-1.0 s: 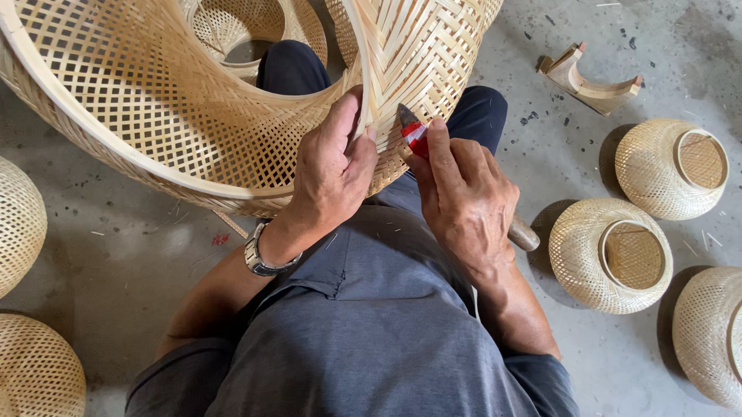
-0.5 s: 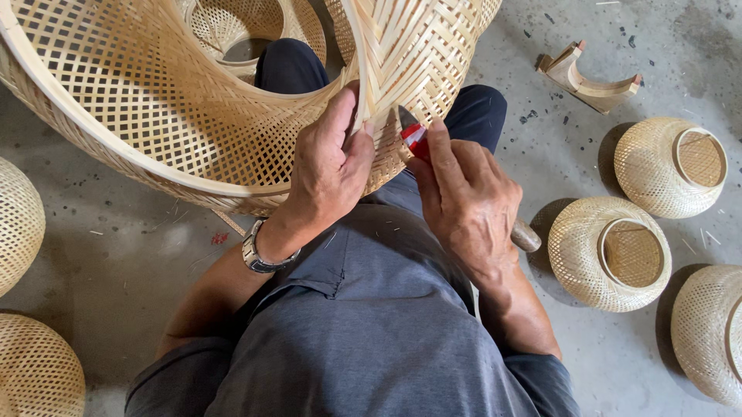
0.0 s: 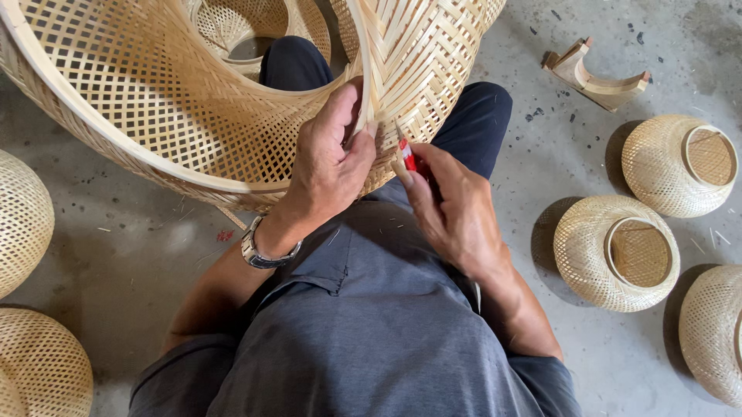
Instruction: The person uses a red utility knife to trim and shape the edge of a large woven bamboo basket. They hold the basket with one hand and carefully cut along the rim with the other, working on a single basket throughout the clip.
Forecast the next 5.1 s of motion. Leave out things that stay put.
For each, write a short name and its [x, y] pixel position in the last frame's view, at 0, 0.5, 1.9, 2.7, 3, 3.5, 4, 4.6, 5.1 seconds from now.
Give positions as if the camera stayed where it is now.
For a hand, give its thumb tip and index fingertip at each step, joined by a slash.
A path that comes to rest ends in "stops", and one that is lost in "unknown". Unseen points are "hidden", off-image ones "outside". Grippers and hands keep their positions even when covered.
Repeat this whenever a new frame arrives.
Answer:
red utility knife: [409, 156] [406, 148] [405, 142] [421, 151] [415, 148] [416, 135] [420, 137] [408, 131] [405, 129]
left hand: [367, 124]/[372, 86] [372, 127]/[372, 82] [379, 120]/[374, 86] [377, 115]/[376, 94] [379, 115]/[380, 98] [378, 119]/[381, 96] [383, 118]/[383, 101] [375, 116]/[380, 95] [372, 111]/[376, 110]
right hand: [404, 171]/[406, 144] [411, 161]/[394, 155] [406, 155]/[403, 125] [423, 161]/[414, 140] [415, 165]/[419, 128] [408, 157]/[427, 107] [417, 161]/[433, 111] [404, 154]/[415, 99] [395, 157]/[406, 102]

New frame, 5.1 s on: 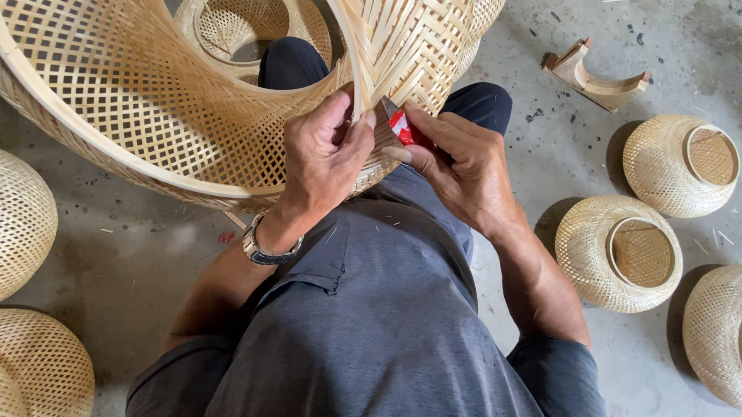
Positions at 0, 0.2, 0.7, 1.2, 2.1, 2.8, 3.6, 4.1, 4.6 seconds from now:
red utility knife: [405, 129] [404, 129] [404, 137] [413, 146] [410, 151] [431, 144] [448, 154] [438, 157] [441, 150]
left hand: [372, 112]/[376, 110] [369, 114]/[374, 104] [370, 112]/[373, 100] [366, 112]/[368, 89] [366, 114]/[366, 72] [360, 115]/[372, 91] [350, 79]/[351, 78] [342, 87]/[348, 86] [354, 125]/[334, 38]
right hand: [395, 156]/[405, 102] [397, 152]/[408, 102] [400, 161]/[412, 111] [403, 165]/[423, 98] [375, 172]/[396, 86] [405, 137]/[430, 63] [415, 153]/[444, 99] [406, 159]/[441, 97] [408, 146]/[442, 88]

